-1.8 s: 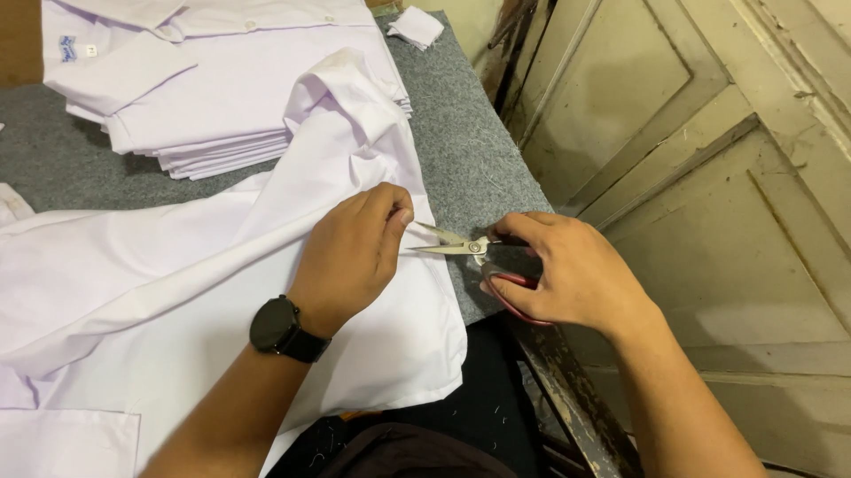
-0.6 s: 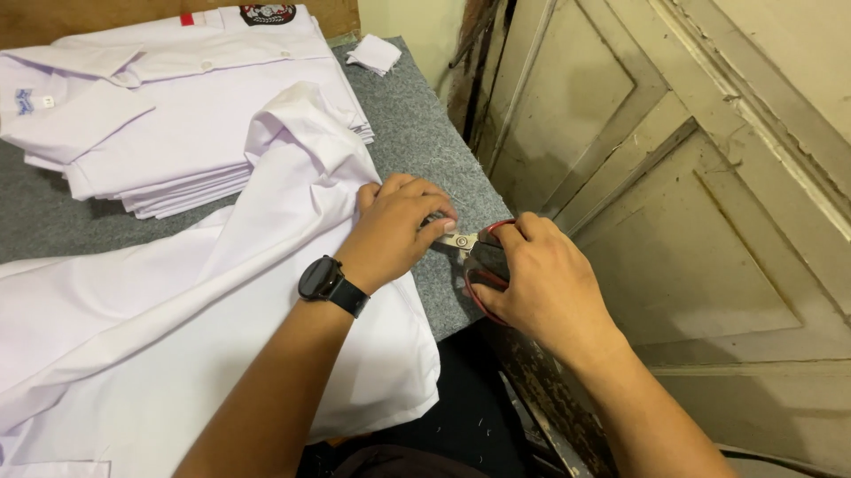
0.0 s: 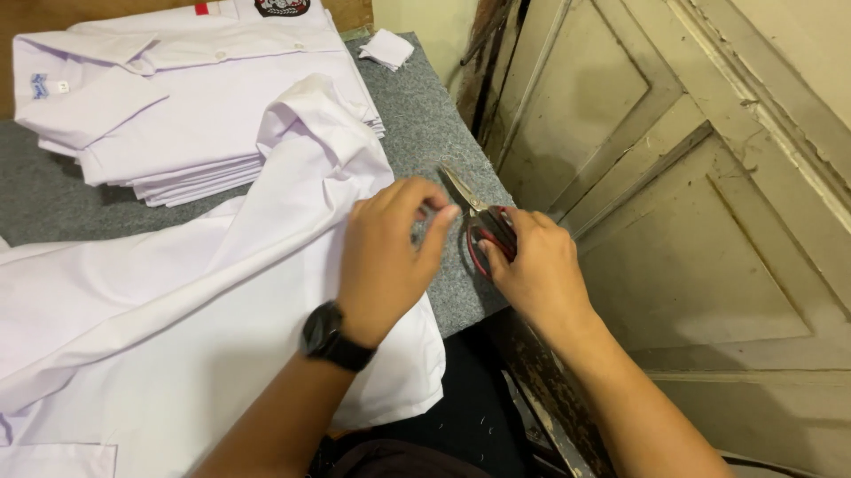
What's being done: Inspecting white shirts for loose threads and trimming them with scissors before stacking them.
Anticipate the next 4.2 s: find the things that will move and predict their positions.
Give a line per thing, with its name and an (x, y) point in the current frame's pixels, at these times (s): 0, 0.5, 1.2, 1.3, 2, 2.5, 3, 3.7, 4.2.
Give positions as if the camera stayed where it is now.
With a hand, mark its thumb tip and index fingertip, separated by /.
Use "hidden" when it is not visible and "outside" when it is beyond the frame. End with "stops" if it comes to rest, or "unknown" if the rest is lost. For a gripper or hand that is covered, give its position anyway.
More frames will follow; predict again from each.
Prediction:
red-handled scissors: (481, 220) (433, 186) (440, 179) (445, 191) stops
white shirt with badge: (213, 312) (213, 312) (213, 312) (213, 312) (213, 312) (213, 312) (252, 332) (242, 332) (231, 343)
left hand: (461, 214)/(443, 209) (177, 471)/(156, 437) (253, 461)/(230, 425) (251, 464)/(229, 426) (251, 463)/(227, 425) outside outside outside outside
right hand: (486, 246)/(502, 217) (435, 222)/(431, 218) (441, 222)/(447, 229) (464, 225)/(478, 239) (406, 306)/(408, 302) (494, 338)/(518, 291) (447, 390)/(443, 367) (478, 346)/(487, 288) (474, 354)/(514, 329)

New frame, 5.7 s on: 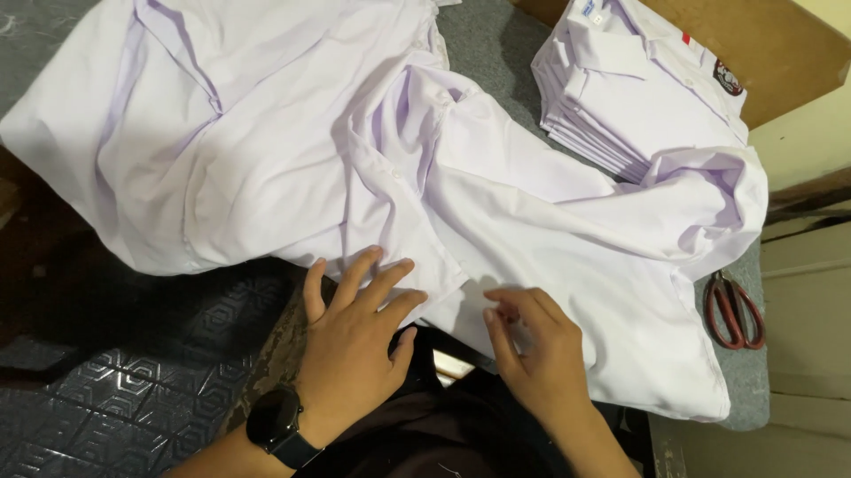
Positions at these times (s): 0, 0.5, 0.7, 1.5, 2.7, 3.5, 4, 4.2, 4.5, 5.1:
left hand: (415, 331)/(423, 301) (414, 312)/(417, 302) (402, 303)/(402, 267) (398, 331)/(406, 248) (413, 340)/(410, 252) (319, 261)/(319, 258) (397, 316)/(398, 326) (408, 326)/(416, 319) (407, 319)/(419, 312) (383, 319)/(367, 339)
right hand: (491, 314)/(486, 297) (475, 278)/(472, 277) (500, 286)/(497, 296) (465, 372)/(462, 349) (477, 368)/(467, 398) (416, 388)/(416, 352) (413, 332)/(419, 327) (423, 331)/(465, 309) (417, 328)/(423, 313) (417, 415)/(421, 413)

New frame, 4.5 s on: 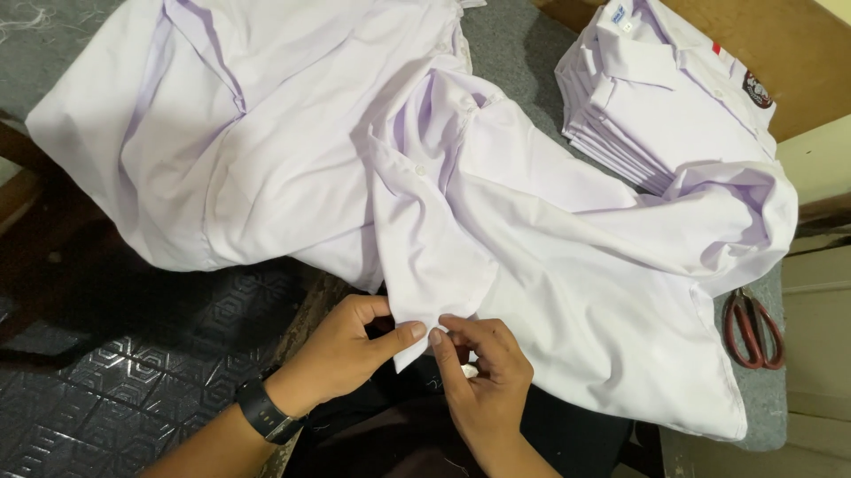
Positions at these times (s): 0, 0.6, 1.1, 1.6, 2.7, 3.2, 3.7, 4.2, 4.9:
white shirt with badge: (565, 259) (559, 253) (561, 258) (541, 252) (581, 265) (570, 280) (581, 282) (547, 297) (544, 303)
left hand: (426, 326)/(437, 319) (400, 323)/(383, 343) (423, 128)/(391, 90) (366, 156)/(349, 156) (562, 141)/(559, 84) (529, 182)/(547, 127) (559, 177)/(560, 155) (484, 195)/(491, 206) (598, 289)/(604, 237)
right hand: (435, 335)/(441, 320) (430, 422)/(435, 420) (754, 262)/(850, 240) (747, 349)/(789, 324) (787, 254)/(777, 229) (749, 308)/(762, 264) (754, 299)/(777, 267) (735, 311)/(731, 313) (599, 294)/(626, 267)

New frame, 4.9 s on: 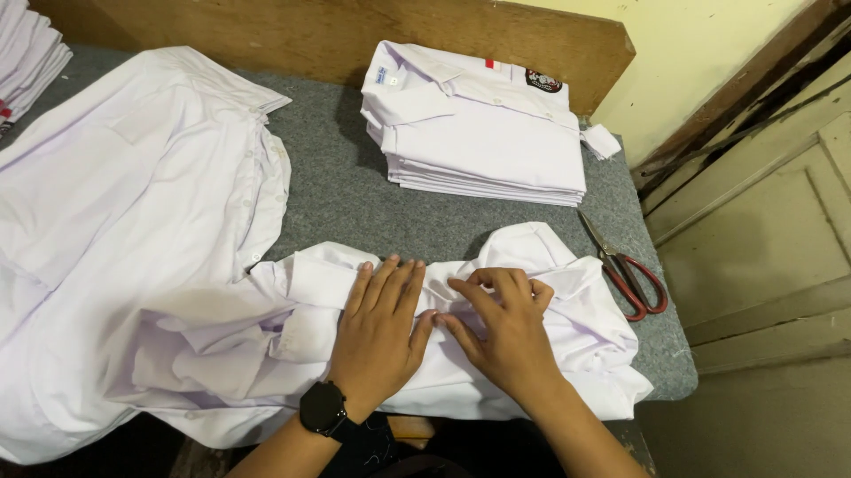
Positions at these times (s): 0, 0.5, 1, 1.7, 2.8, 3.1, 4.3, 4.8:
white shirt with badge: (419, 339) (426, 339) (432, 336) (412, 311) (431, 308) (436, 304) (417, 297) (417, 302)
left hand: (434, 313)/(423, 264) (431, 311)/(430, 267) (431, 317)/(430, 271) (372, 178)/(381, 147) (505, 211)/(499, 188) (494, 179)/(502, 161) (490, 159)/(495, 177) (542, 193)/(530, 153)
right hand: (440, 317)/(451, 284) (462, 288)/(464, 291) (683, 259)/(706, 271) (574, 281)/(585, 262) (617, 256)/(635, 292) (601, 302)/(635, 307) (550, 469)/(522, 409) (564, 429)/(591, 427)

